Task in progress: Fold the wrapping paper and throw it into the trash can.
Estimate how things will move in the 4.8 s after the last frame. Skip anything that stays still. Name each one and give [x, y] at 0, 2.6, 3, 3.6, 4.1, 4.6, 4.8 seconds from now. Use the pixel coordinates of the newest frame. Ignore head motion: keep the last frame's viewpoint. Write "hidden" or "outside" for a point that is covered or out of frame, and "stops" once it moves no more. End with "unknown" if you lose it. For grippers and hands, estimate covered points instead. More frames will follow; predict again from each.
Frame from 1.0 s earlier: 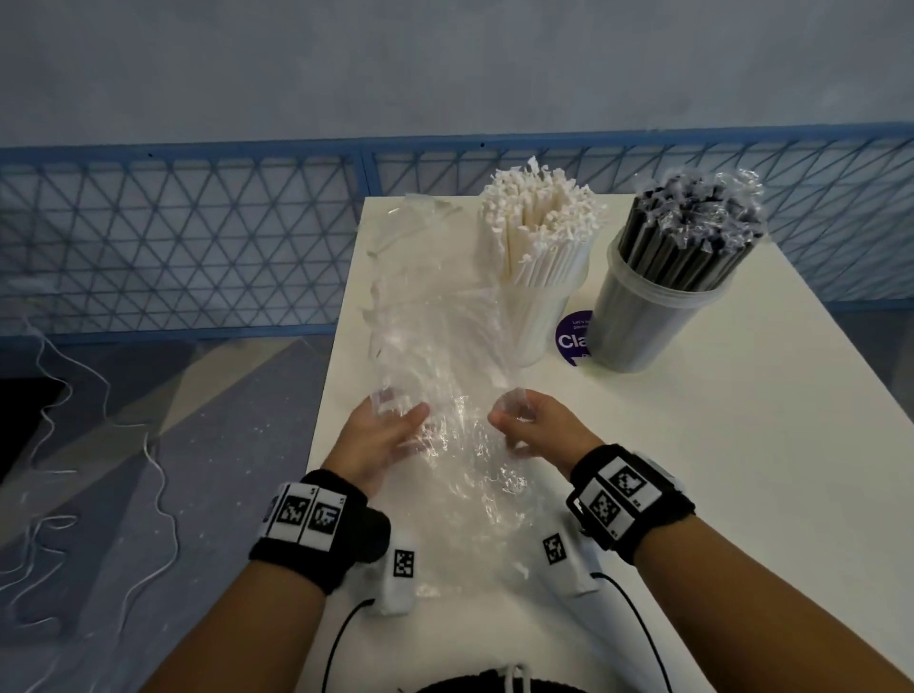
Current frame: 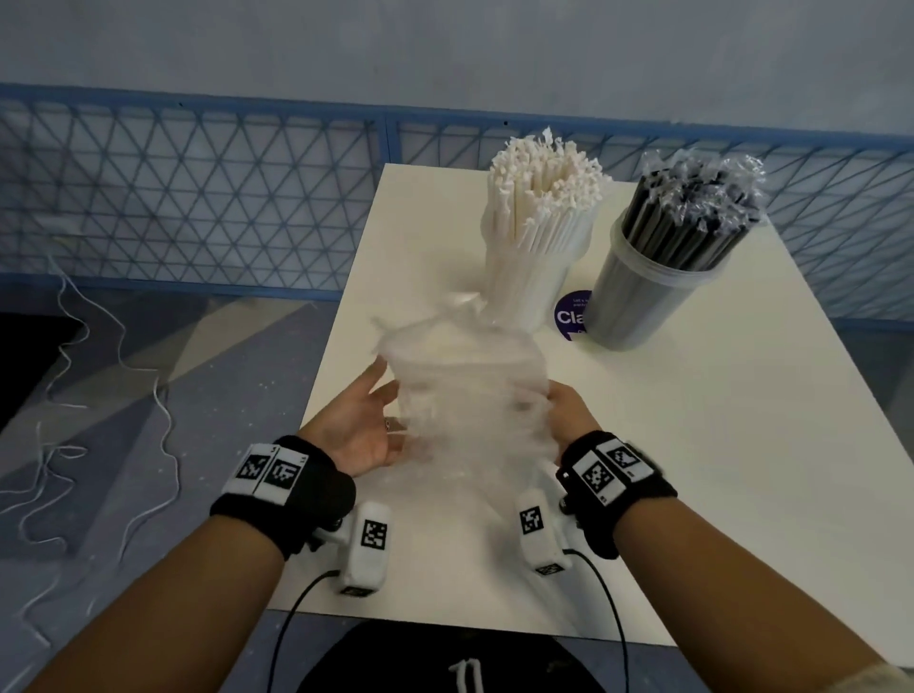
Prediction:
clear plastic wrapper: [463, 403] hidden [324, 503] [324, 503] hidden hidden hidden

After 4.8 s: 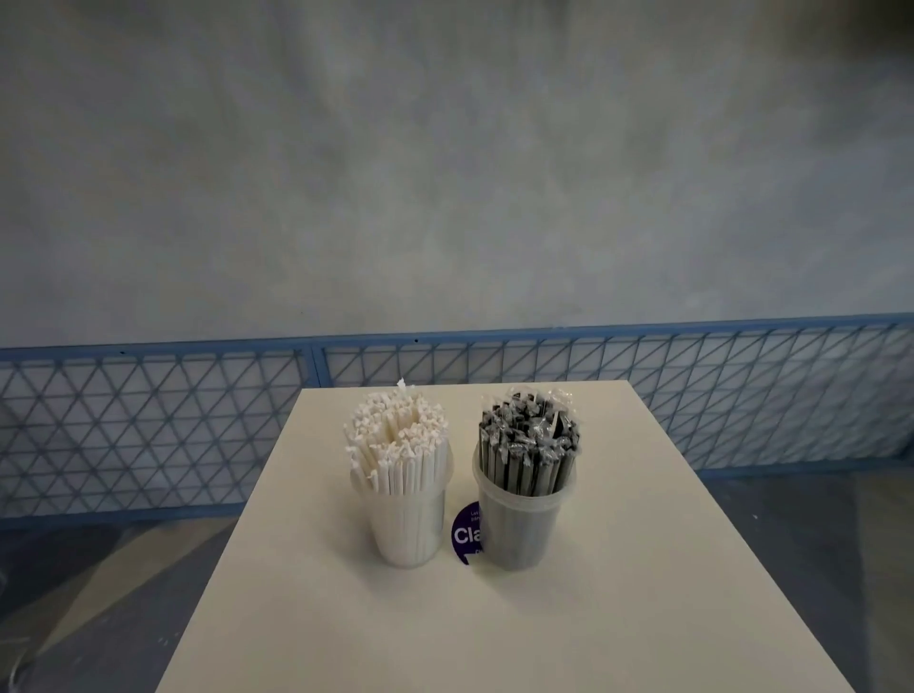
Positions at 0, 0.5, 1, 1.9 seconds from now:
cup of white straws: [401, 476] [401, 476] [420, 448] [429, 390]
cup of black straws: [524, 480] [524, 480] [518, 452] [511, 392]

